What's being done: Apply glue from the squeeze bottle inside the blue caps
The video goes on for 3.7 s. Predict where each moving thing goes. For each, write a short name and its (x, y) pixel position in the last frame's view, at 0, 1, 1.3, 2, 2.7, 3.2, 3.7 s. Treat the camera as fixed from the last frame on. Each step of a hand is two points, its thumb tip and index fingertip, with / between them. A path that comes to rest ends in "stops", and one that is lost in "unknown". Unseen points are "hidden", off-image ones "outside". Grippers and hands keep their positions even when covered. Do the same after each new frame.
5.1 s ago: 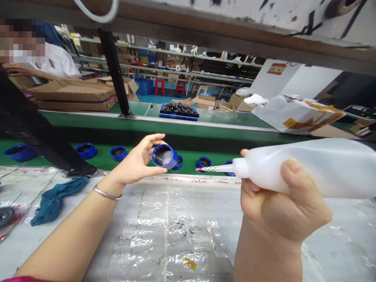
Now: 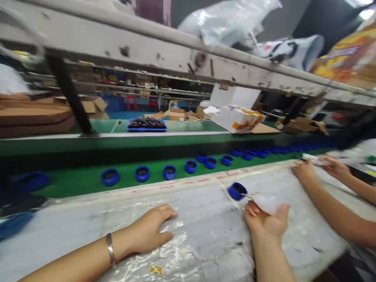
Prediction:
white squeeze bottle: hidden (188, 147) (194, 147) (214, 149) (220, 150) (250, 153) (290, 158)
blue cap with black inside: hidden (129, 168) (137, 167) (138, 174) (141, 176) hidden hidden
left hand: (170, 231)/(179, 214) (130, 174)/(126, 159) (139, 177)/(137, 156) (140, 186)/(143, 165) (145, 188)/(144, 169) unknown

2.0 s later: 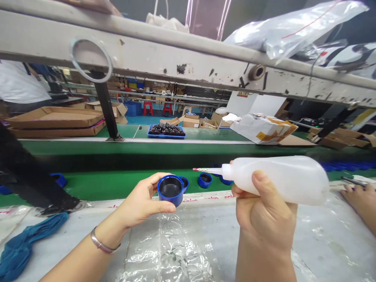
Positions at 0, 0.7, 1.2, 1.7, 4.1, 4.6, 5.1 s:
white squeeze bottle: (275, 179) (291, 183) (343, 195) outside hidden hidden (331, 201)
blue cap with black inside: (170, 190) (166, 191) hidden hidden hidden hidden (303, 249)
blue cap with black inside: hidden hidden hidden hidden outside (370, 227) (255, 210)
right hand: (252, 167)/(266, 156) (263, 172)/(265, 167) unknown

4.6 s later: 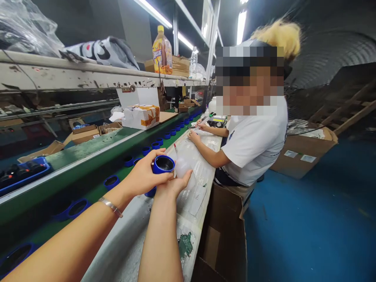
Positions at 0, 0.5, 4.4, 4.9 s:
blue cap with black inside: (163, 165) (69, 232) hidden hidden
left hand: (172, 177)/(168, 162) (106, 230)/(104, 203) outside outside

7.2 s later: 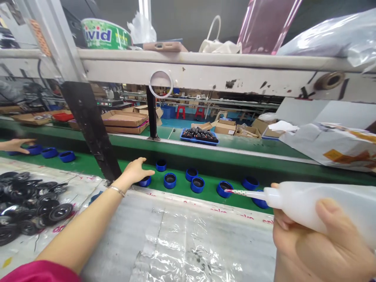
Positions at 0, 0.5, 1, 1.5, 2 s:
white squeeze bottle: hidden (337, 207) (328, 207) (319, 207) (295, 213)
blue cap with black inside: (170, 180) (173, 179) (177, 178) (197, 188) (199, 192)
left hand: (153, 167)/(149, 161) (176, 180)/(174, 165) (178, 188)/(178, 175) (198, 201)/(197, 184) (198, 205)/(199, 186)

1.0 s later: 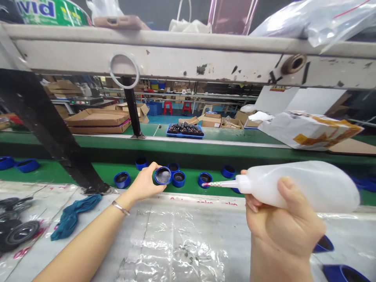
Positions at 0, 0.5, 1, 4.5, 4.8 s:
white squeeze bottle: (295, 188) (288, 189) (267, 198) (253, 203) (254, 197)
blue cap with black inside: (163, 175) (181, 184) (183, 187) (189, 196) (193, 201)
left hand: (164, 186)/(163, 172) (182, 197)/(181, 180) (181, 201)/(182, 182) (185, 208)/(192, 184) (190, 215)/(196, 189)

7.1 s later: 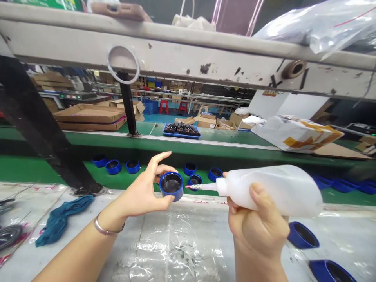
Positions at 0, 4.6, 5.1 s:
blue cap with black inside: (171, 186) hidden (135, 160)
left hand: (171, 196)/(171, 154) (140, 154)/(135, 149) unknown

